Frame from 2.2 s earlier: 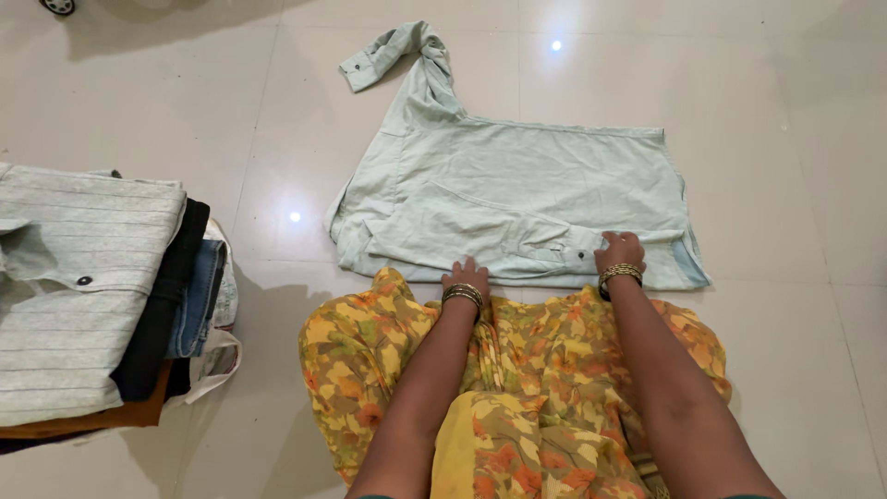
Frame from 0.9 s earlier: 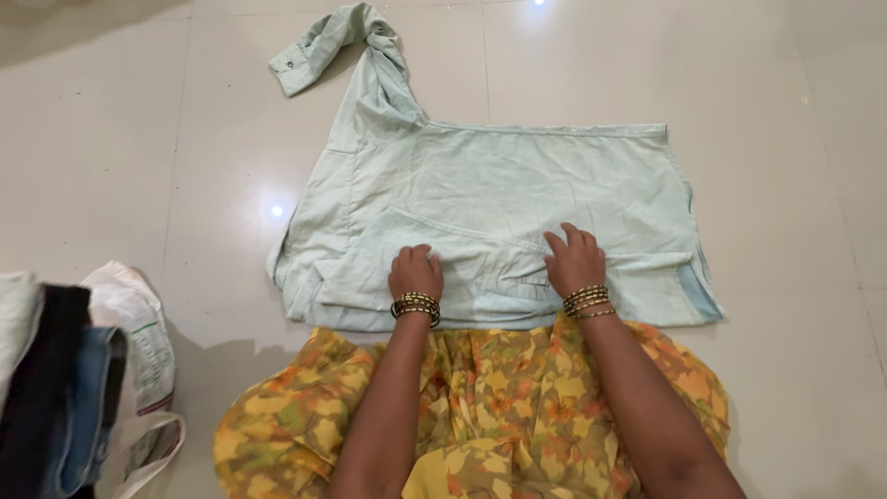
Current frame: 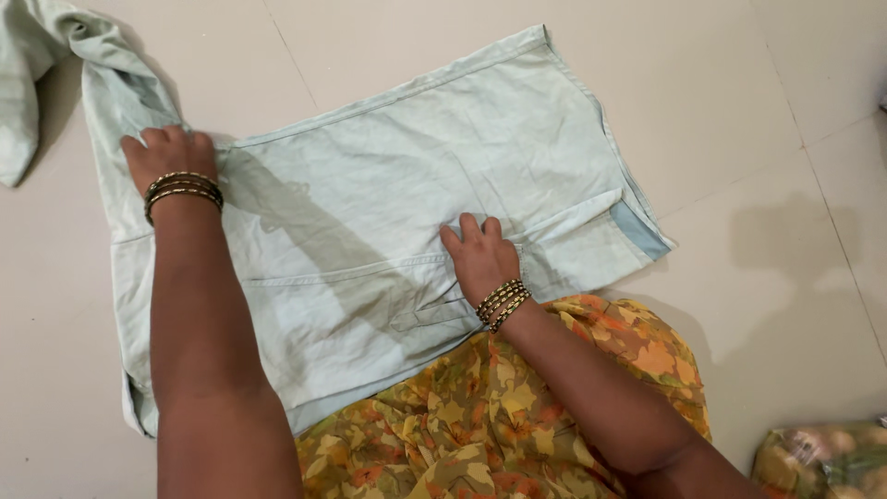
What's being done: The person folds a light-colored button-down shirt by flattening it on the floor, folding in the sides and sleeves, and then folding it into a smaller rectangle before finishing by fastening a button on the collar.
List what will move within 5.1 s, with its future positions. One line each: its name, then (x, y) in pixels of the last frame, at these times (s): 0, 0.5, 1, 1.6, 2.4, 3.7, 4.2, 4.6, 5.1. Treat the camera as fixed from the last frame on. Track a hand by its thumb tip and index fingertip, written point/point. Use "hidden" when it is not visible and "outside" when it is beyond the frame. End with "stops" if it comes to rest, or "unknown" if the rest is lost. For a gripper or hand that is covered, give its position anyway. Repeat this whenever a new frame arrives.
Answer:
pale blue-green button-down shirt: (367, 236) (407, 250) (400, 286) (382, 310) (356, 310) (394, 296) (409, 295) (400, 291) (389, 287)
left hand: (201, 162)/(195, 129) (216, 229)/(214, 230) (252, 374)/(260, 365) (231, 380)/(246, 360) (168, 326)/(145, 288) (262, 289)/(256, 261) (258, 282)/(241, 264) (225, 277)/(210, 271) (411, 240)/(398, 212)
right hand: (464, 249)/(446, 231) (464, 247)/(447, 230) (465, 218)/(466, 194) (464, 141)/(456, 133) (527, 63)/(524, 52) (595, 118)/(601, 104) (590, 124)/(588, 114) (596, 124)/(611, 76) (421, 241)/(410, 222)

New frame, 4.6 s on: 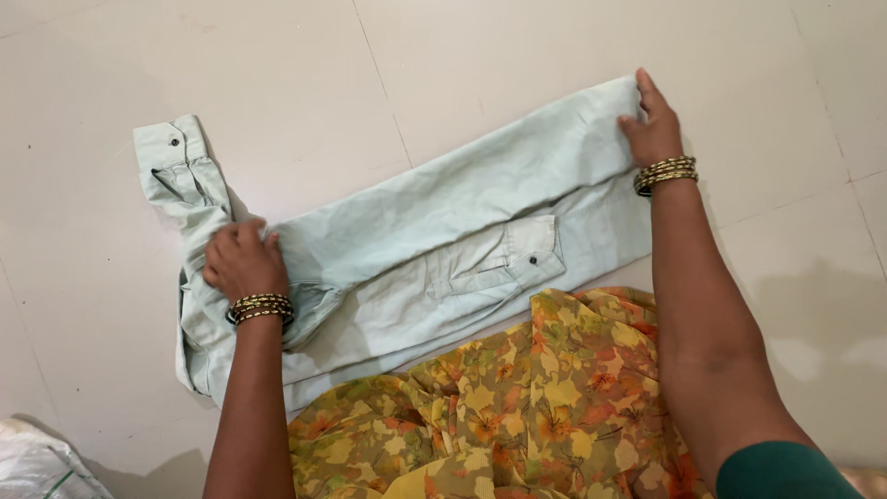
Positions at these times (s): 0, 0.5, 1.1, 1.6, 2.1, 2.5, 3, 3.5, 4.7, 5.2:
pale blue-green button-down shirt: (430, 252) (420, 252) (420, 252) (420, 252) (420, 252) (401, 269) (390, 269) (355, 285) (423, 256) (408, 259)
left hand: (277, 236)/(265, 229) (443, 217)/(433, 191) (425, 244)/(393, 214) (446, 225)/(415, 186) (377, 247)/(335, 225) (265, 262)/(242, 257) (266, 196)/(207, 174) (67, 231)/(51, 226) (236, 246)/(240, 253) (212, 255)/(170, 248)
right hand: (624, 119)/(639, 73) (451, 219)/(443, 202) (549, 173)/(579, 137) (483, 196)/(488, 150) (492, 193)/(497, 154) (448, 272)/(441, 234) (448, 284)/(439, 247) stops

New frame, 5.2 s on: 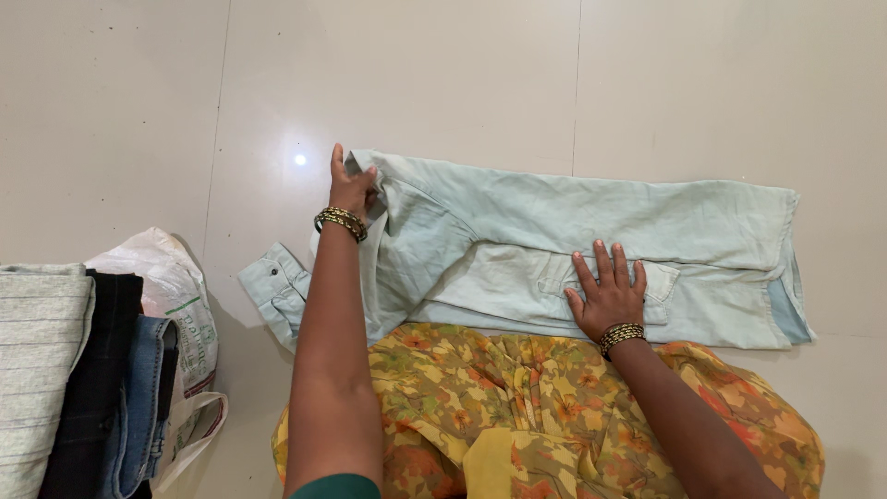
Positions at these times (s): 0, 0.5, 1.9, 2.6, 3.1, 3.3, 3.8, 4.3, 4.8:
pale blue-green button-down shirt: (547, 252) (547, 251) (565, 251) (565, 251) (565, 251) (565, 251) (565, 251) (565, 251) (572, 256)
left hand: (376, 170)/(339, 147) (345, 179)/(339, 130) (445, 191)/(448, 167) (461, 197)/(458, 165) (550, 221)/(530, 179) (539, 215)/(511, 172) (467, 239)/(449, 209) (320, 347)/(315, 328) (299, 308)/(298, 296)
right hand: (569, 290)/(575, 254) (568, 290)/(576, 255) (454, 205)/(447, 182) (547, 206)/(568, 177) (655, 225)/(680, 191) (731, 226)/(769, 201) (713, 257)/(746, 232) (589, 352)/(583, 315) (588, 346)/(589, 318)

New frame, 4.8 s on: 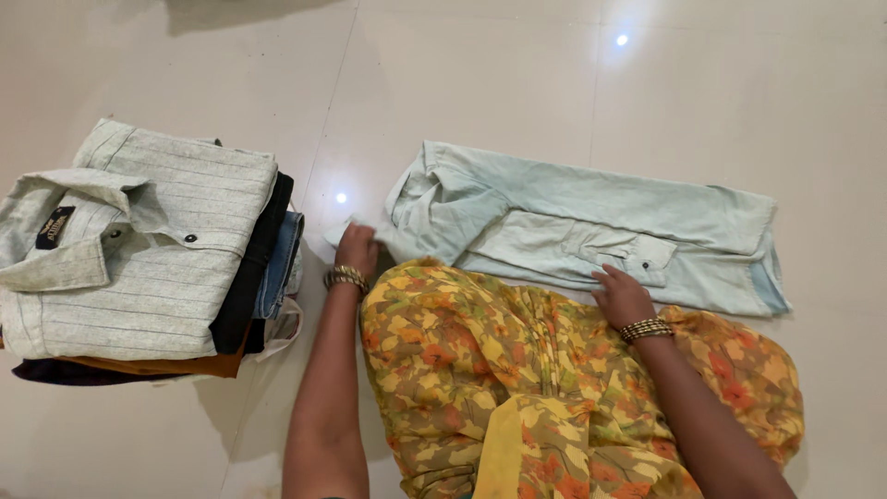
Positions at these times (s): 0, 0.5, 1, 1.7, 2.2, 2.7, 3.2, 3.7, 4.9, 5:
pale blue-green button-down shirt: (582, 227) (578, 228) (570, 229) (580, 219) (583, 214) (573, 220) (562, 230) (550, 226) (564, 226) (564, 226)
left hand: (375, 242)/(376, 233) (519, 183)/(528, 187) (552, 221)/(549, 226) (600, 263)/(609, 247) (497, 241)/(508, 241) (461, 200)/(456, 192) (468, 181)/(463, 176) (464, 161)/(455, 165) (500, 213)/(501, 208) (499, 211)/(496, 212)
right hand: (594, 296)/(595, 274) (583, 285)/(586, 256) (627, 229)/(624, 228) (649, 289)/(639, 254) (642, 337)/(647, 324) (762, 135)/(762, 151) (689, 215)/(694, 211) (685, 205)/(686, 195) (681, 216)/(683, 205) (684, 215)/(688, 202)

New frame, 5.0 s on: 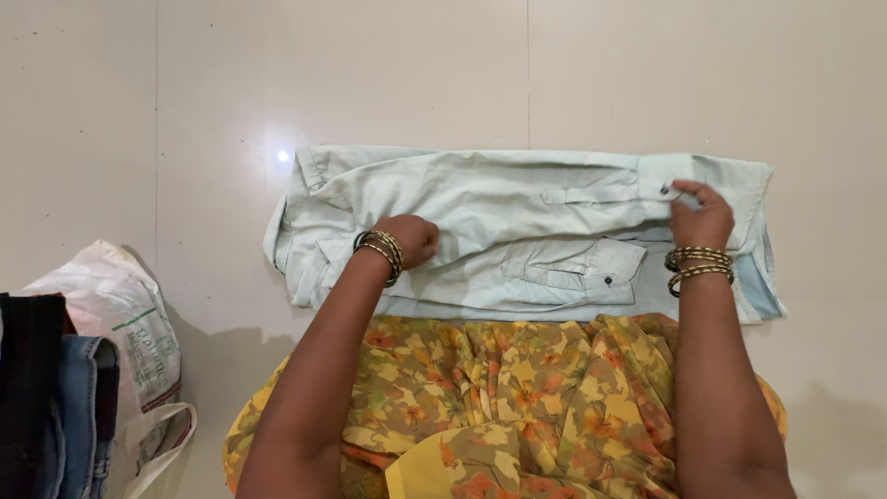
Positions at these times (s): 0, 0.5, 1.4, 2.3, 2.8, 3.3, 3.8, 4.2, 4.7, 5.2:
pale blue-green button-down shirt: (520, 236) (528, 233) (526, 234) (528, 235) (528, 235) (535, 241) (535, 231) (558, 236) (542, 240) (533, 241)
left hand: (429, 243)/(427, 240) (339, 180)/(314, 171) (436, 186)/(417, 147) (485, 203)/(467, 167) (421, 194)/(390, 163) (476, 251)/(454, 221) (435, 254)/(435, 240) (421, 251)/(420, 242) (417, 257)/(416, 250) (422, 255)/(423, 251)
right hand: (671, 203)/(676, 184) (620, 218)/(631, 190) (611, 203)/(617, 184) (482, 204)/(484, 168) (565, 194)/(595, 158) (673, 209)/(685, 205) (616, 257)/(640, 260) (641, 243)/(656, 238) (659, 239)/(678, 234) (639, 218)/(638, 204)

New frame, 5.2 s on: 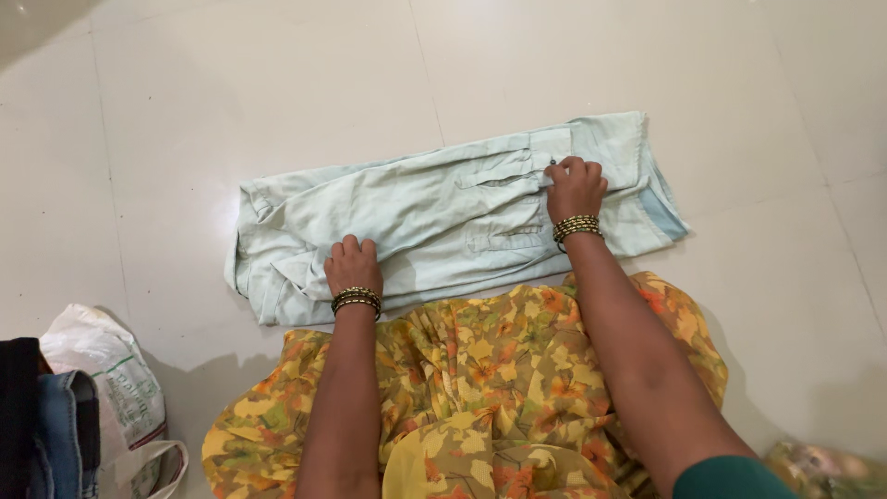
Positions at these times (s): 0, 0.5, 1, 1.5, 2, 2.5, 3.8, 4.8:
pale blue-green button-down shirt: (450, 222) (458, 220) (461, 216) (461, 216) (461, 216) (461, 216) (457, 226) (460, 238)
left hand: (366, 258)/(367, 254) (369, 262)/(365, 254) (440, 224)/(435, 193) (344, 214)/(300, 203) (394, 202)/(375, 176) (321, 205)/(290, 188) (305, 209)/(303, 185) (448, 206)/(431, 175)
right hand: (554, 188)/(548, 176) (564, 192)/(553, 188) (459, 209)/(457, 181) (463, 196)/(477, 157) (409, 217)/(405, 188) (462, 181)/(482, 152) (645, 142)/(645, 120) (470, 199)/(476, 163)

